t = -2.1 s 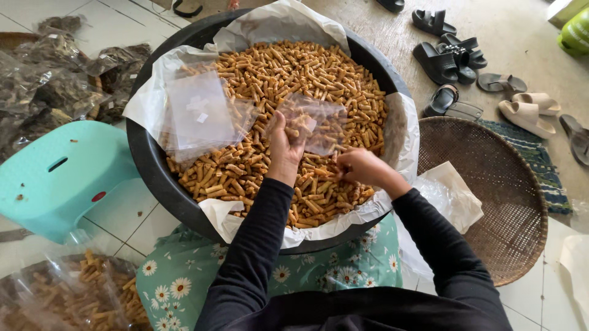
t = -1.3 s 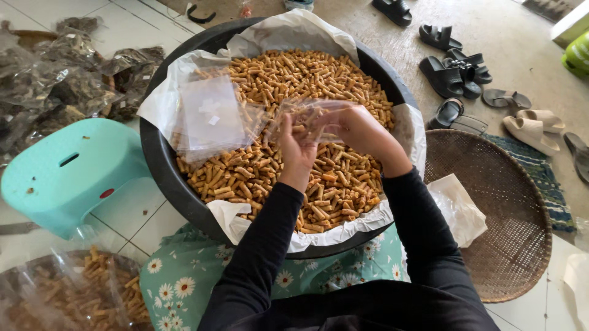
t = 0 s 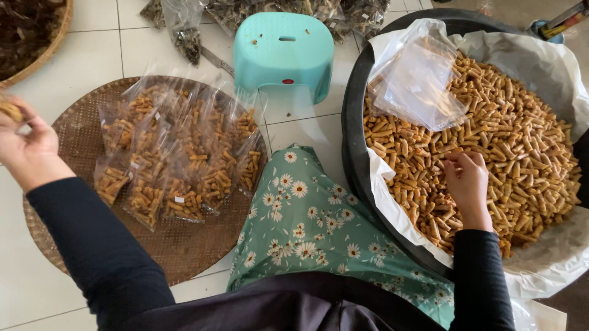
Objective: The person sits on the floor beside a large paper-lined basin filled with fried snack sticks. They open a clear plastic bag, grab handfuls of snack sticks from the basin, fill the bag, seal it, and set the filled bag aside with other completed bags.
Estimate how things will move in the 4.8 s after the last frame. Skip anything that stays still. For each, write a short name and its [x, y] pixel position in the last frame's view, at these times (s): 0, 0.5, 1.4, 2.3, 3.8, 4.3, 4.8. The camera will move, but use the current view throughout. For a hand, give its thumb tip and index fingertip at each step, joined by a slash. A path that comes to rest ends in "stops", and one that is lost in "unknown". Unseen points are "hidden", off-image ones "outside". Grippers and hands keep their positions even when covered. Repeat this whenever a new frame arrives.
clear plastic bag: [9, 109] [98, 154] hidden hidden hidden hidden hidden
clear plastic bag: [417, 85] [417, 85] [417, 85] [425, 84] [475, 144] [461, 135] [488, 147]
left hand: outside [108, 80]/[93, 79] [410, 72]/[424, 77] [418, 95]/[419, 95] [495, 110]/[498, 106] [457, 91]/[451, 93] [465, 111]/[490, 122]
right hand: [447, 161]/[449, 155] [444, 165]/[442, 160] [476, 163]/[477, 152] [470, 165]/[469, 158] [463, 166]/[486, 142] [424, 235]/[437, 189] [414, 239]/[417, 201]

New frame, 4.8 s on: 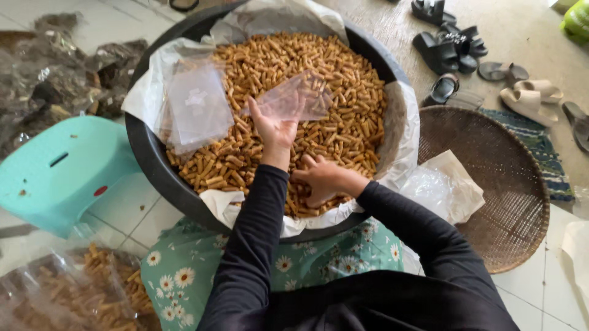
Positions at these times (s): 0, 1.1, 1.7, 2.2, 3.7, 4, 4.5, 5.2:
clear plastic bag: [290, 99] [291, 88] [286, 92] [293, 99] [282, 114] [283, 106] [289, 105] outside
handful of fried snack sticks: [302, 181] [337, 21] [287, 92] [285, 108] [272, 108] [271, 102] [282, 112] outside
left hand: [245, 92]/[274, 80] [240, 110]/[266, 95] [241, 114]/[265, 99] [250, 111]/[273, 100] [247, 95]/[263, 85] [254, 93]/[264, 89] [260, 100]/[268, 101] outside
right hand: [314, 205]/[292, 176] [318, 45]/[323, 27] [332, 65]/[318, 63] [333, 196]/[339, 169] [338, 91]/[341, 90] [346, 177]/[344, 163] [320, 94]/[309, 83] [263, 138]/[257, 130]

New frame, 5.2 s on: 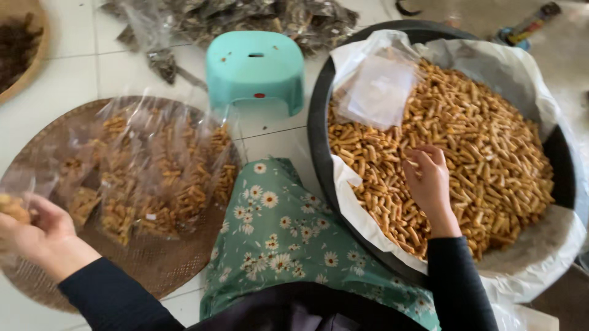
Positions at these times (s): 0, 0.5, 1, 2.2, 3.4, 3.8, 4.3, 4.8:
clear plastic bag: [17, 210] [69, 192] hidden hidden hidden hidden hidden hidden
clear plastic bag: [379, 90] [379, 90] [385, 97] [451, 116] [510, 135] [431, 146] [432, 153] [430, 149]
handful of fried snack sticks: [13, 210] [69, 205] hidden hidden hidden hidden hidden hidden
left hand: outside [75, 172]/[80, 168] [396, 93]/[405, 82] [464, 134]/[457, 130] [478, 198]/[497, 189] [435, 121]/[436, 106] [439, 119]/[438, 100] [414, 110]/[414, 117]
right hand: [405, 162]/[407, 152] [402, 168]/[402, 158] [402, 170]/[406, 158] [461, 159]/[474, 137] [512, 169]/[530, 150] [419, 175]/[436, 144] [429, 197]/[437, 174] [402, 256]/[424, 235]

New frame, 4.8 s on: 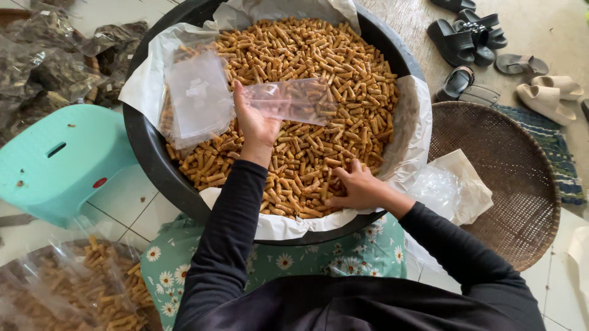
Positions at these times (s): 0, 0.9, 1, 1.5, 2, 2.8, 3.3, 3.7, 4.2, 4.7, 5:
clear plastic bag: [285, 101] [279, 74] [281, 73] [290, 79] [283, 78] [285, 78] [284, 78] [278, 81] [279, 75] stops
handful of fried snack sticks: hidden [345, 186] [347, 171] [305, 27] [276, 89] [265, 96] stops
handful of fried snack sticks: hidden hidden hidden hidden hidden hidden hidden [315, 173] [314, 168] [327, 13] [290, 53]
left hand: [237, 85]/[251, 84] [223, 90]/[259, 74] [227, 93]/[264, 78] [240, 98]/[275, 83] [229, 100]/[266, 83] [229, 92]/[268, 82] [230, 96]/[269, 86] [226, 95]/[268, 75] [227, 97]/[266, 76] [231, 98]/[269, 83] [230, 101]/[263, 84]
right hand: [331, 203]/[335, 171] [351, 196]/[333, 181] [351, 183]/[338, 170] [294, 64]/[290, 42] [320, 28]/[303, 33] [329, 206]/[303, 202] [336, 204]/[309, 189] [330, 186]/[311, 179] [331, 176]/[319, 170] [300, 36]/[313, 25] [272, 54]/[277, 44]

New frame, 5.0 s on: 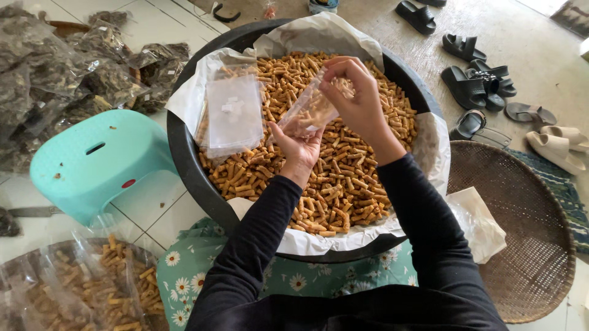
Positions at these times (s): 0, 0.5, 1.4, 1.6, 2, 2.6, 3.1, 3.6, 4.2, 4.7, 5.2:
clear plastic bag: [315, 106] [313, 125] outside outside outside hidden hidden hidden hidden hidden hidden
clear plastic bag: [234, 112] [234, 112] [234, 112] [234, 112] [234, 112] [234, 112] [230, 104] [243, 85] [240, 105] [296, 68] [373, 123]
handful of fried snack sticks: [300, 125] [301, 121] outside outside outside hidden hidden hidden hidden hidden hidden
handful of fried snack sticks: [339, 87] [308, 119] outside outside outside hidden hidden hidden hidden hidden hidden
left hand: [266, 123]/[297, 111] [268, 111]/[292, 102] outside outside outside [109, 181]/[97, 166] [252, 113]/[249, 112] [235, 88]/[221, 80] [230, 103]/[231, 103] [293, 86]/[294, 76] [365, 117]/[369, 106]
right hand: [323, 86]/[328, 79] [399, 85]/[376, 68] [324, 128]/[328, 121] [324, 128]/[331, 124] [325, 137]/[325, 132] [319, 134]/[319, 125] [319, 133]/[321, 121] [318, 133]/[319, 123] [319, 135]/[319, 125] [340, 112]/[338, 103] [413, 98]/[411, 95]

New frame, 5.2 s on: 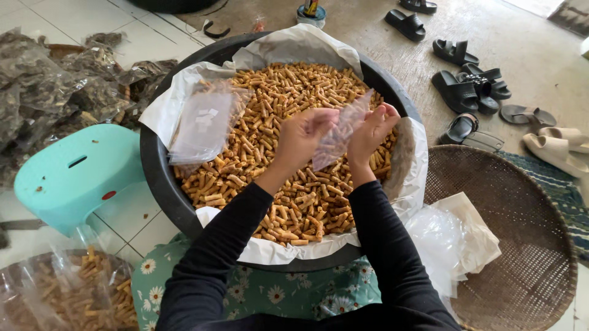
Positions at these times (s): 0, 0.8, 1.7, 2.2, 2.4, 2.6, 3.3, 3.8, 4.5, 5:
clear plastic bag: [342, 131] [288, 126] [265, 101] [255, 115] [251, 119] [263, 118] [279, 119] [287, 97] [284, 109] [284, 108]
handful of fried snack sticks: hidden hidden hidden hidden hidden hidden hidden [308, 160] [331, 58] [279, 127]
left hand: [330, 125]/[334, 113] [292, 122]/[286, 120] [260, 116]/[282, 104] [244, 106]/[234, 82] [204, 103]/[200, 89] [212, 106]/[229, 103] [225, 112]/[248, 113] [238, 107]/[264, 101] [241, 120]/[267, 111] [247, 122]/[267, 109]
right hand: [384, 104]/[383, 101] [304, 131]/[300, 121] [284, 148]/[273, 128] [277, 152]/[266, 136] [325, 119]/[326, 110] [351, 126]/[371, 122] [294, 169]/[311, 137] [300, 177]/[296, 152] [319, 87]/[314, 67] [282, 72]/[270, 60]

